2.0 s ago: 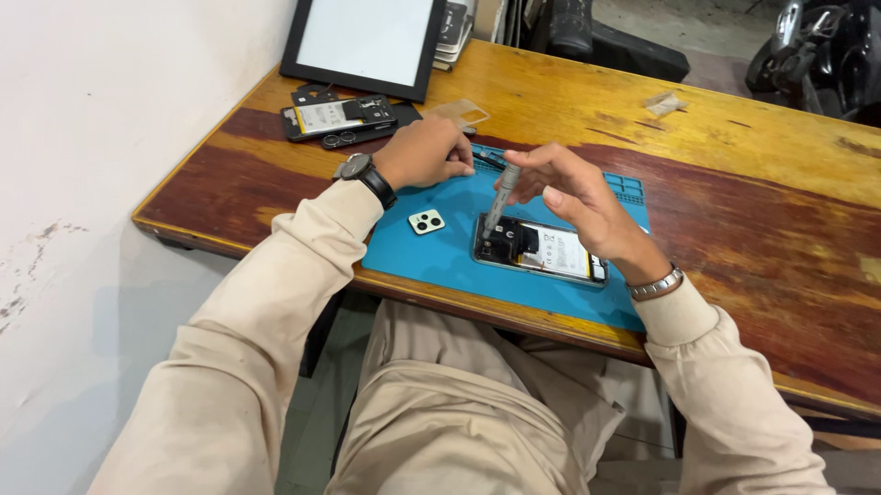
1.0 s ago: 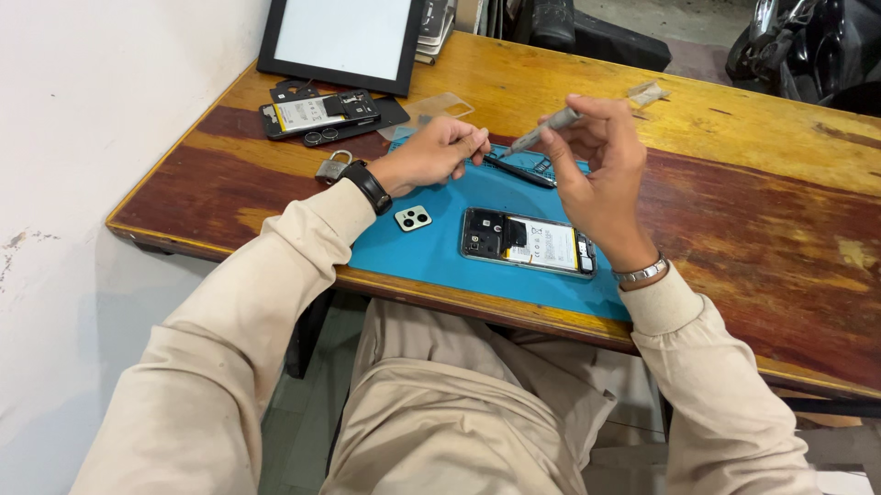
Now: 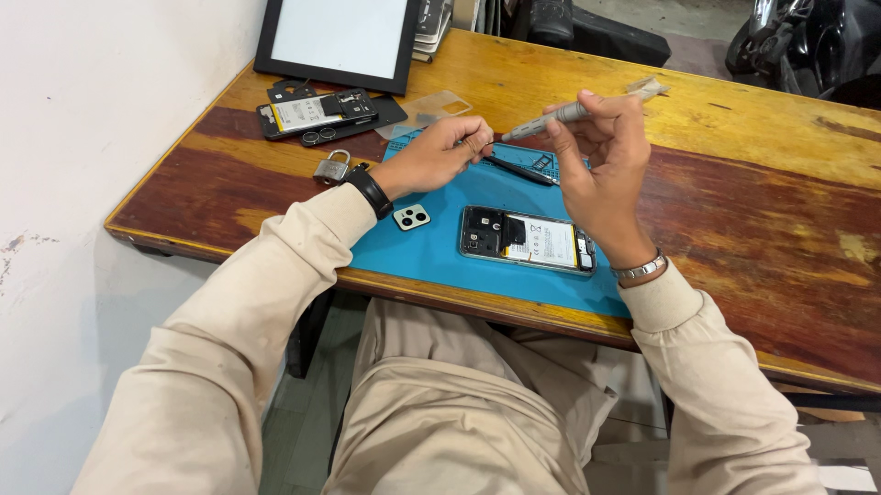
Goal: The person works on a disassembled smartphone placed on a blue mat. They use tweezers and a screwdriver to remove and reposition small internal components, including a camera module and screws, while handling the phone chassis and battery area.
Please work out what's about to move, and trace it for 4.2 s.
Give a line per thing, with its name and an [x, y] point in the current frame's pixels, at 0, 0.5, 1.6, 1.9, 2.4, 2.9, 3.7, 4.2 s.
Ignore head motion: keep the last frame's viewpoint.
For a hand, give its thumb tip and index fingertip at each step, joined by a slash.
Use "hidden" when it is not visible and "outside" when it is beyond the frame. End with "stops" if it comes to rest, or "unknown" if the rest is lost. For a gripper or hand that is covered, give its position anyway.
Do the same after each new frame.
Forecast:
silver precision screwdriver: [545, 122] [544, 122] [544, 125] [580, 127] [628, 175] [625, 179] [611, 179] [612, 182]
left hand: [491, 135]/[487, 155] [491, 135]/[488, 157] [496, 143]/[491, 160] [533, 161]/[531, 172] [603, 178]/[590, 223] [598, 197]/[592, 230] [474, 47]/[482, 75] [400, 32]/[424, 68]
right hand: [552, 124]/[580, 105] [552, 125]/[579, 104] [552, 122]/[576, 103] [583, 119]/[612, 97] [635, 162]/[655, 136] [629, 168]/[646, 144] [623, 179]/[623, 138] [627, 181]/[631, 142]

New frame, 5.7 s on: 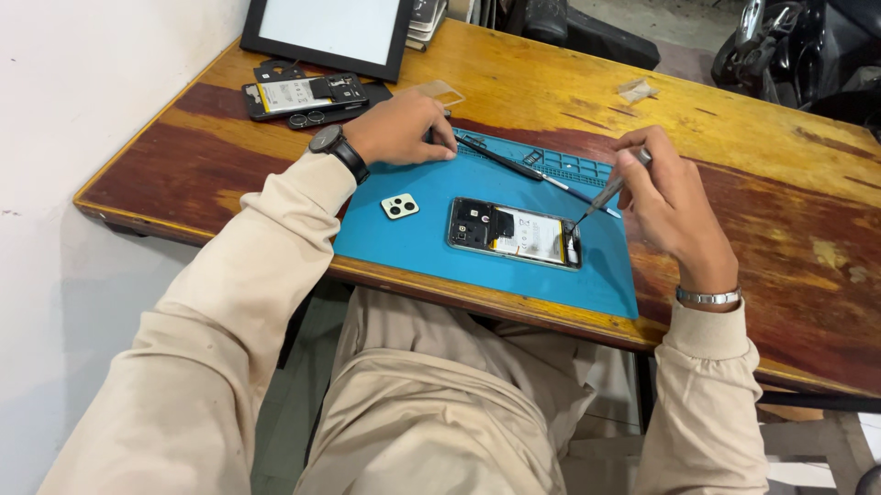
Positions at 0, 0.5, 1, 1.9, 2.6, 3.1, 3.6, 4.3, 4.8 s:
silver precision screwdriver: [608, 190] [612, 191] [609, 190] [606, 192] [603, 187] [610, 182] [605, 133] [561, 138] [559, 142]
left hand: [449, 157]/[450, 151] [457, 157]/[447, 150] [470, 127]/[453, 135] [479, 141]/[466, 144] [484, 164]/[475, 156] [500, 141]/[493, 150] [498, 117]/[486, 141] [500, 118]/[488, 146] [501, 119]/[488, 150]
right hand: [618, 158]/[621, 152] [595, 182]/[630, 177] [603, 173]/[624, 173] [589, 176]/[613, 181] [573, 181]/[621, 177] [597, 187]/[617, 171] [581, 138]/[602, 130] [543, 134]/[569, 130] [540, 136]/[566, 131]

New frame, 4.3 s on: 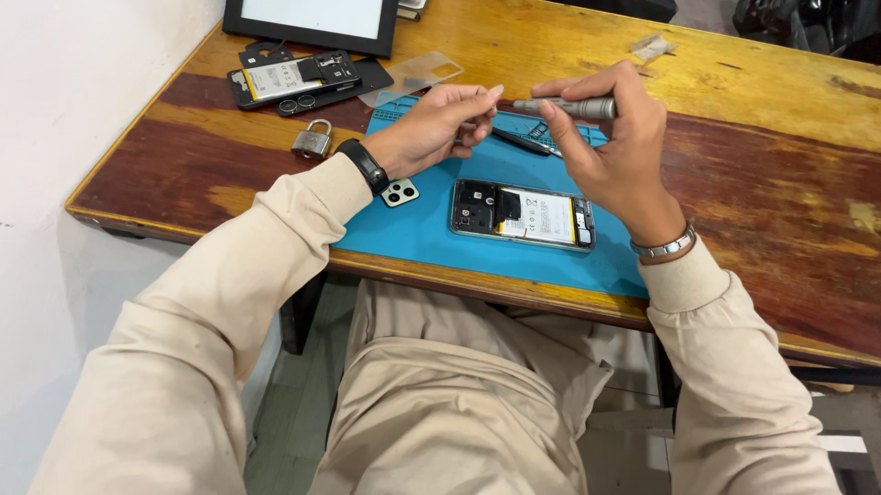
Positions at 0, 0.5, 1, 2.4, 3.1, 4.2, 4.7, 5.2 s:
silver precision screwdriver: [562, 109] [559, 113] [556, 113] [656, 195] [647, 201] [650, 205] [665, 205] [662, 202]
left hand: [496, 91]/[486, 122] [497, 92]/[486, 126] [496, 94]/[489, 127] [557, 306]/[590, 236] [559, 313]/[588, 248] [564, 310]/[588, 248] stops
right hand: [541, 106]/[570, 100] [538, 108]/[566, 101] [533, 112]/[566, 102] [643, 192]/[707, 165] [632, 199]/[686, 166] [638, 199]/[695, 169] [662, 189]/[715, 172] [652, 193]/[708, 172]

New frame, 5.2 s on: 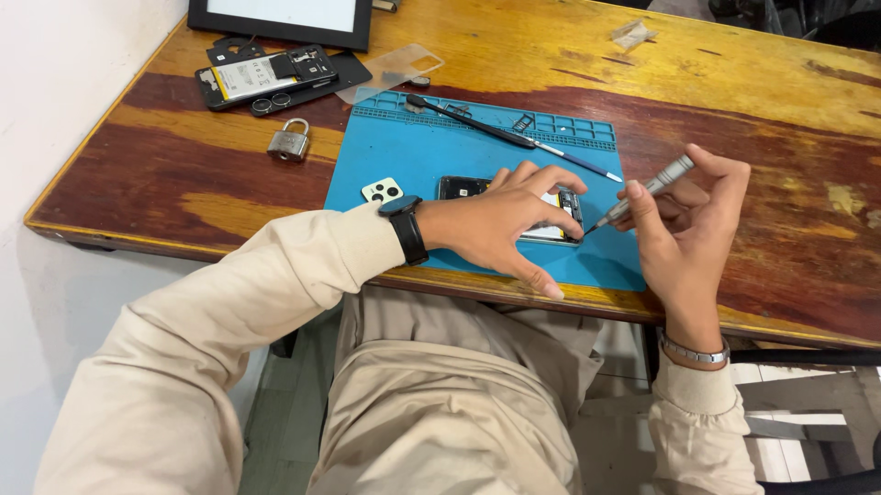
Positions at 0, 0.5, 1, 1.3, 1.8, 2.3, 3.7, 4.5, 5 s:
silver precision screwdriver: [643, 194] [613, 207] [624, 205] [619, 203] [622, 200] [630, 198] [612, 199] [622, 169] [602, 75]
left hand: [548, 305]/[573, 242] [554, 295]/[570, 246] [551, 272]/[568, 217] [554, 271]/[576, 219] [554, 266]/[576, 219] [555, 266]/[575, 222] [431, 123]/[414, 119] [418, 108]/[416, 105] [429, 128]/[425, 124]
right hand: [633, 185]/[688, 162] [605, 211]/[642, 167] [652, 203]/[668, 169] [655, 201]/[657, 165] [650, 186]/[659, 171] [648, 182]/[675, 180] [623, 181]/[655, 165] [619, 164]/[659, 119] [597, 55]/[625, 12]

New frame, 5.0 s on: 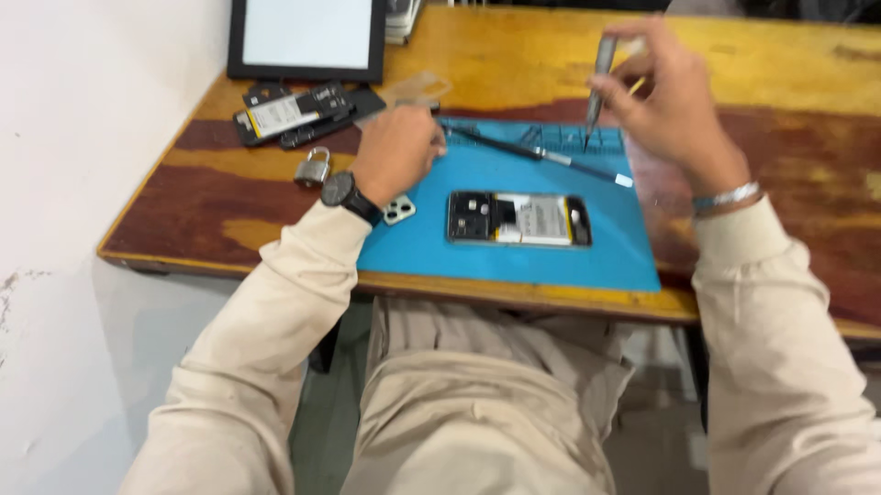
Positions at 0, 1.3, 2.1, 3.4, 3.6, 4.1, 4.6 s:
silver precision screwdriver: [599, 87] [612, 98] [605, 98] [602, 103] [596, 107] [561, 117] [560, 92]
left hand: [441, 152]/[437, 149] [401, 113]/[408, 112] [411, 145]/[404, 146] [484, 161]/[481, 156] [493, 161]/[486, 154] [499, 129]/[483, 130] [504, 142]/[493, 133]
right hand: [591, 70]/[613, 27] [608, 93]/[624, 49] [603, 90]/[617, 46] [599, 92]/[613, 52] [593, 96]/[605, 55] [559, 109]/[572, 67] [567, 84]/[599, 58]

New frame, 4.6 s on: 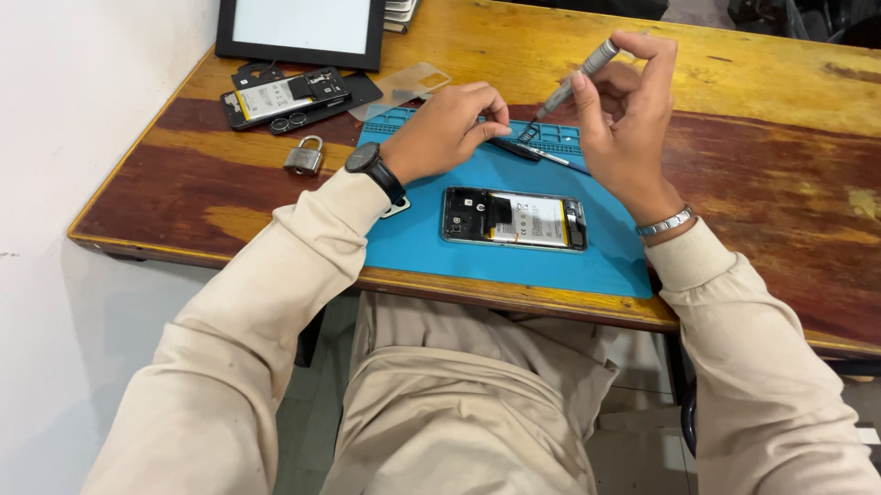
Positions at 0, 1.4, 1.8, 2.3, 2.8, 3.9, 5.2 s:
silver precision screwdriver: [571, 84] [566, 96] [565, 98] [565, 97] [565, 95] [506, 141] [500, 147]
left hand: [510, 131]/[498, 122] [513, 154]/[505, 141] [516, 153]/[506, 141] [516, 155]/[507, 143] [514, 147]/[505, 136] [480, 143]/[475, 197] [442, 49]/[463, 104]
right hand: [579, 76]/[614, 50] [567, 92]/[610, 62] [567, 93]/[607, 64] [564, 93]/[605, 64] [566, 89]/[609, 73] [505, 133]/[531, 100] [501, 148]/[516, 111]

